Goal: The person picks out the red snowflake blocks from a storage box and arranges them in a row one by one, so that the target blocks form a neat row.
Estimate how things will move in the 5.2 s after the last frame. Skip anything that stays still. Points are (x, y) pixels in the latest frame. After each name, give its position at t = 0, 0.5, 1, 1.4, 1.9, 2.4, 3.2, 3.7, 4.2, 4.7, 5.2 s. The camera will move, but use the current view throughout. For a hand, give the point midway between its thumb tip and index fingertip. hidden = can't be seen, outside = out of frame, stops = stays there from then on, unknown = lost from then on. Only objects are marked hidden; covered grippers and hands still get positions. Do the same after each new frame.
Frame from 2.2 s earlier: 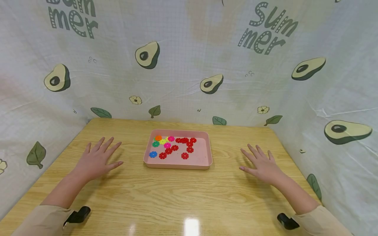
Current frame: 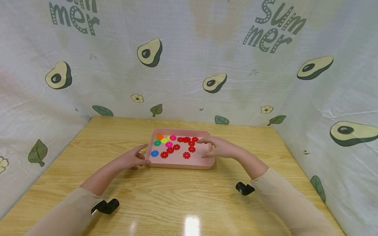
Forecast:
red snowflake block: (187, 155) (187, 155) (187, 155) (187, 155) (187, 155) (187, 153) (192, 151) (204, 154) (215, 161) (219, 169) (218, 172)
right hand: (200, 151) (192, 152) (188, 155) (186, 157) (186, 158) (187, 155) (191, 151) (203, 155) (216, 163) (220, 170) (218, 174)

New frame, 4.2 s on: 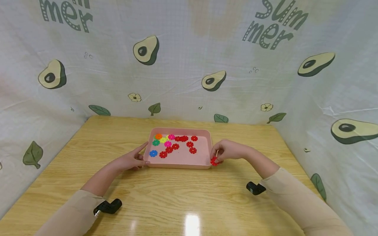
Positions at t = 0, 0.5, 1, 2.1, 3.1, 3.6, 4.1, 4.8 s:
red snowflake block: (214, 161) (218, 169) (217, 172) stops
right hand: (216, 163) (220, 170) (218, 174) (216, 162) (195, 152) stops

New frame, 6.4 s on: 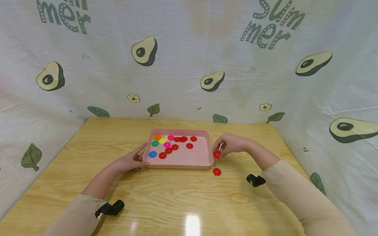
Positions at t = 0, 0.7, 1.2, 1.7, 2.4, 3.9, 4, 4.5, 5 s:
red snowflake block: (217, 154) (225, 167) (225, 172) stops
right hand: (219, 157) (227, 169) (228, 174) (228, 174) (228, 174) (197, 146) (195, 145) (190, 147) (190, 148)

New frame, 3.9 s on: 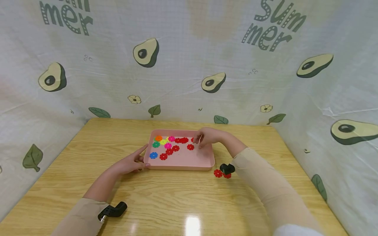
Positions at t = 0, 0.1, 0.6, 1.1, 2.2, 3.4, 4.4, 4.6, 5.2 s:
red snowflake block: (190, 147) (190, 147) (190, 147) (190, 147) (191, 147) (213, 154) (234, 169) (236, 173) (236, 174)
right hand: (198, 147) (195, 146) (191, 148) (191, 149) (191, 149) (214, 157) (236, 173) (237, 176) (237, 177)

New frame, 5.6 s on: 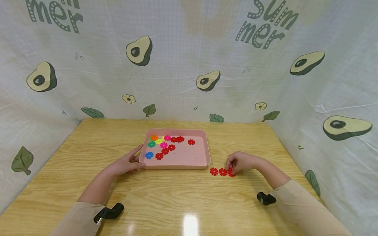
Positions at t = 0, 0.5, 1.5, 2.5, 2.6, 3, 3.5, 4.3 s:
red snowflake block: (191, 142) (191, 142) (191, 142) (191, 145) (191, 145) (192, 145) (192, 146) (208, 150)
right hand: (232, 175) (220, 158) (193, 143) (192, 148) (192, 148) (192, 149) (193, 149) (209, 151)

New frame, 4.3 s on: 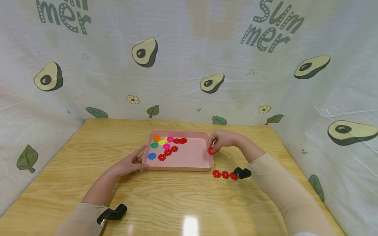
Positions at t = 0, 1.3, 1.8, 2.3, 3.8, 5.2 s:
red snowflake block: (211, 151) (241, 170) (243, 175) (243, 175) (242, 175) hidden
right hand: (212, 153) (243, 172) (244, 176) (244, 177) (201, 151) (174, 150)

